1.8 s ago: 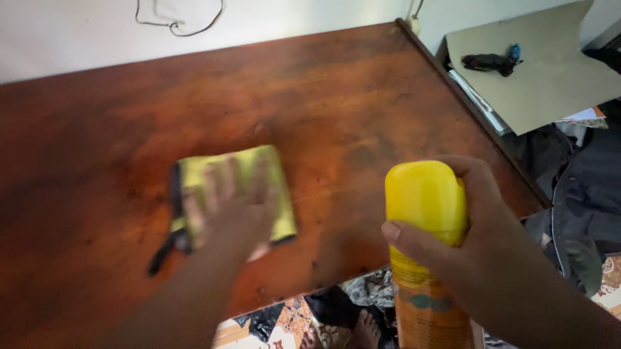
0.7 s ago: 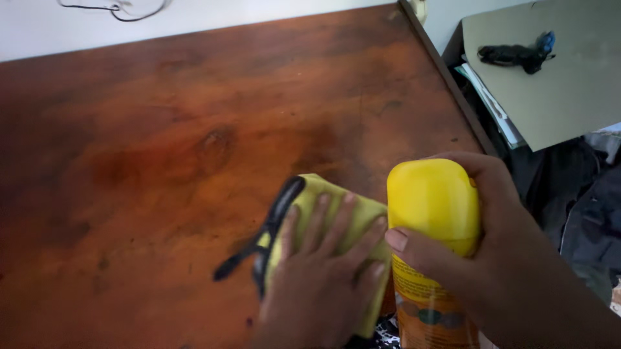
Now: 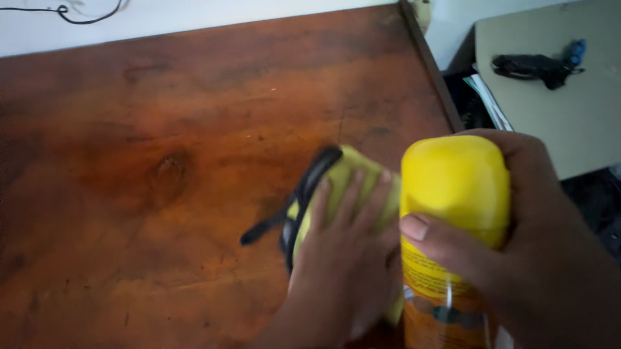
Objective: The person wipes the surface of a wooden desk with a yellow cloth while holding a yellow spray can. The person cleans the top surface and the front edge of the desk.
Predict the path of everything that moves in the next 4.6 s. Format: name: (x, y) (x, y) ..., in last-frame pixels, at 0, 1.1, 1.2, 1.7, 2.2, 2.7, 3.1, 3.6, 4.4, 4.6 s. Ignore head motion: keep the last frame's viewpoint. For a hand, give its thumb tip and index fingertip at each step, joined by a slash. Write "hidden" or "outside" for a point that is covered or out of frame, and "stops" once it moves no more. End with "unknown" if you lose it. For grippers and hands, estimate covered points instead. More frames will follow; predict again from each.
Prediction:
yellow cloth with black trim: (346, 233) (253, 191) (236, 159) (352, 248) (261, 158) (284, 236) (250, 134) (275, 206) (317, 169) (261, 154)
yellow and orange spray can: (453, 248) (457, 227) (457, 230) (467, 241) (457, 236) (448, 207) (443, 225) (444, 204) (445, 168) (439, 168)
left hand: (388, 249)/(404, 193) (317, 184)/(302, 128) (294, 151)/(275, 107) (411, 263)/(414, 201) (317, 147)/(294, 106) (344, 242)/(334, 177) (301, 117)/(272, 85) (334, 204)/(319, 145) (376, 165)/(366, 106) (316, 149)/(297, 105)
right hand: (415, 228)/(453, 159) (422, 216)/(450, 147) (421, 220)/(449, 148) (434, 224)/(465, 157) (420, 225)/(451, 154) (414, 191)/(438, 126) (409, 217)/(439, 149) (412, 191)/(446, 130) (413, 155)/(442, 92) (406, 155)/(432, 91)

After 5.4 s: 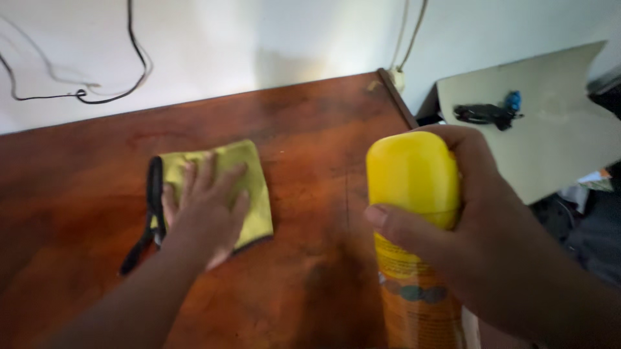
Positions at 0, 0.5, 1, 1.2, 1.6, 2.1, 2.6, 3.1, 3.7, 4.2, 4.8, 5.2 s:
yellow cloth with black trim: (211, 197) (315, 259) (214, 160) (277, 139) (278, 148) (352, 105) (332, 110) (308, 165) (344, 178) (341, 117) (278, 132) (341, 146)
yellow and orange spray can: (417, 238) (422, 257) (420, 203) (417, 192) (414, 174) (426, 159) (418, 168) (428, 166) (442, 195) (450, 192) (432, 180) (430, 192)
left hand: (256, 193)/(250, 159) (342, 264)/(355, 219) (249, 151)/(238, 124) (306, 139)/(296, 106) (315, 151)/(309, 121) (379, 111)/(376, 84) (360, 110)/(353, 83) (346, 165)/(338, 128) (387, 188)/(387, 140) (383, 122)/(364, 93) (324, 140)/(302, 106) (378, 164)/(365, 127)
right hand: (383, 217)/(412, 158) (385, 243)/(418, 175) (388, 193)/(412, 139) (389, 186)/(411, 132) (387, 172)/(403, 115) (396, 159)/(417, 98) (391, 168)/(408, 110) (401, 148)/(428, 102) (415, 187)/(442, 140) (420, 185)/(443, 138) (407, 176)/(421, 130) (403, 186)/(426, 137)

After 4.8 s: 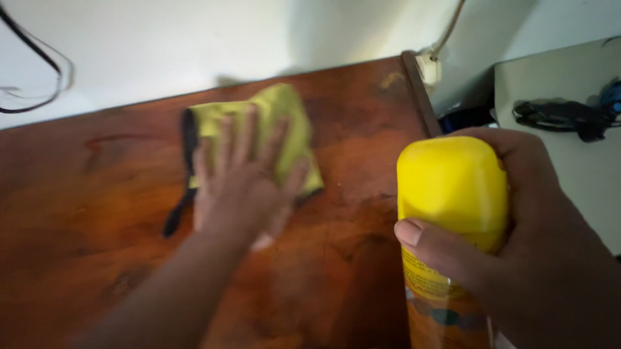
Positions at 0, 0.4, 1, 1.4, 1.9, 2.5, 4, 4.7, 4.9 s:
yellow cloth with black trim: (252, 147) (338, 164) (224, 154) (309, 116) (228, 147) (307, 243) (280, 258) (253, 234) (261, 267)
yellow and orange spray can: (451, 246) (446, 266) (426, 263) (427, 250) (415, 246) (420, 276) outside outside outside
left hand: (311, 162)/(290, 109) (384, 194)/(374, 137) (284, 155)/(257, 107) (363, 124)/(338, 80) (290, 159)/(267, 106) (369, 276)/(357, 196) (330, 297)/(329, 222) (307, 263)/(300, 192) (311, 310)/(315, 237)
right hand: (414, 236)/(449, 162) (405, 254)/(454, 176) (387, 258)/(434, 179) (391, 239)/(435, 161) (379, 234)/(417, 158) (379, 268)/(422, 183) outside/(374, 275) outside/(368, 278) outside/(370, 280)

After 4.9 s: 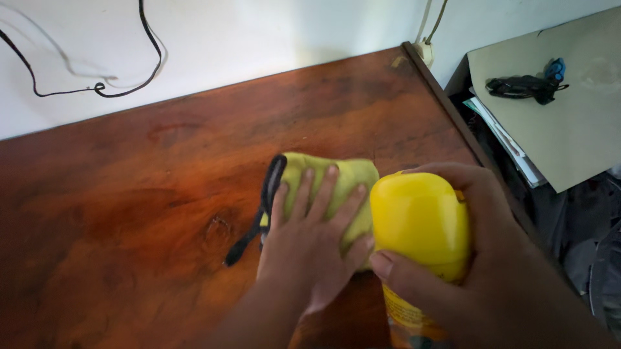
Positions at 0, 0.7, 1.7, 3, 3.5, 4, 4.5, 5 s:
yellow cloth with black trim: (320, 211) (316, 197) (325, 260) (298, 219) (217, 287) (327, 320) (292, 304) outside
yellow and orange spray can: (421, 267) (424, 277) (438, 281) (387, 297) (398, 327) outside outside outside
left hand: (369, 236)/(362, 182) (363, 217)/(348, 164) (378, 286)/(368, 221) (346, 245)/(333, 185) (283, 298)/(263, 233) outside/(375, 294) (340, 311)/(324, 251) outside/(278, 289)
right hand: (387, 262)/(422, 182) (390, 262)/(426, 195) (401, 258)/(431, 194) (348, 285)/(378, 210) (356, 312)/(381, 231) outside/(399, 261) outside/(402, 308) outside/(419, 311)

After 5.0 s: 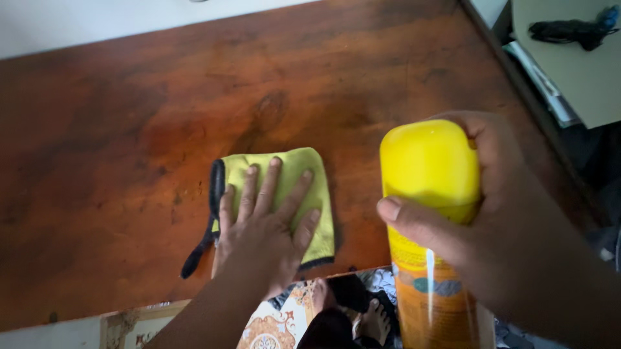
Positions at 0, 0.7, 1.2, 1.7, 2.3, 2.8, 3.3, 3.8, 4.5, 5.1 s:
yellow cloth with black trim: (272, 208) (282, 212) (343, 189) (263, 168) (243, 196) (323, 199) (294, 157) (294, 172) (285, 149) (299, 177)
yellow and orange spray can: (433, 234) (410, 224) (390, 222) (383, 228) (358, 211) (342, 202) (354, 195) (354, 200) (374, 218) (393, 205)
left hand: (316, 213)/(309, 166) (333, 232)/(337, 177) (356, 219)/(372, 173) (305, 182)/(303, 138) (287, 216)/(289, 166) (355, 253)/(369, 203) (331, 178)/(334, 137) (331, 193)/(338, 145) (328, 162)/(326, 120) (344, 196)/(345, 151)
right hand: (392, 214)/(426, 146) (377, 202)/(418, 150) (360, 201)/(404, 150) (351, 202)/(398, 152) (324, 186)/(370, 135) (309, 175)/(354, 113) (316, 171)/(368, 111) (318, 174)/(367, 113) (334, 193)/(385, 134) (353, 183)/(400, 118)

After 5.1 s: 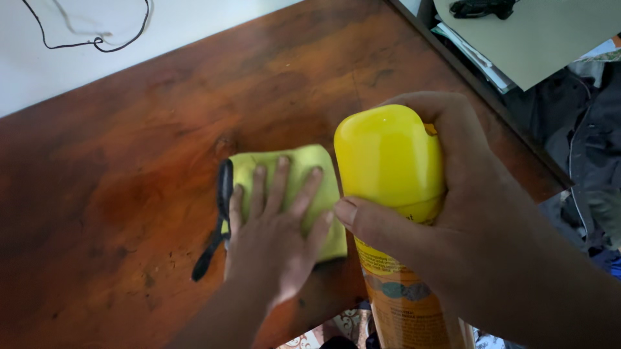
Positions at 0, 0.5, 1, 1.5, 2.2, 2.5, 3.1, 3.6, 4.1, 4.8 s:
yellow cloth with black trim: (282, 207) (338, 221) (344, 209) (308, 181) (306, 174) (347, 229) (341, 226) (331, 181) (264, 166) (262, 177)
yellow and orange spray can: (398, 229) (411, 226) (422, 231) (441, 211) (454, 192) (452, 193) (435, 196) (442, 195) (459, 197) (449, 193)
left hand: (334, 215)/(322, 166) (372, 268)/(371, 212) (380, 258)/(379, 206) (357, 185)/(338, 141) (353, 170)/(328, 132) (406, 230)/(391, 174) (402, 229)/(386, 171) (377, 186)/(358, 143) (317, 159)/(289, 122) (317, 168)/(279, 133)
right hand: (351, 217)/(379, 134) (365, 217)/(390, 132) (374, 222)/(391, 139) (397, 192)/(417, 116) (414, 165)/(435, 95) (411, 170)/(431, 101) (393, 173)/(414, 103) (399, 170)/(419, 95) (423, 174)/(443, 106) (403, 160)/(420, 95)

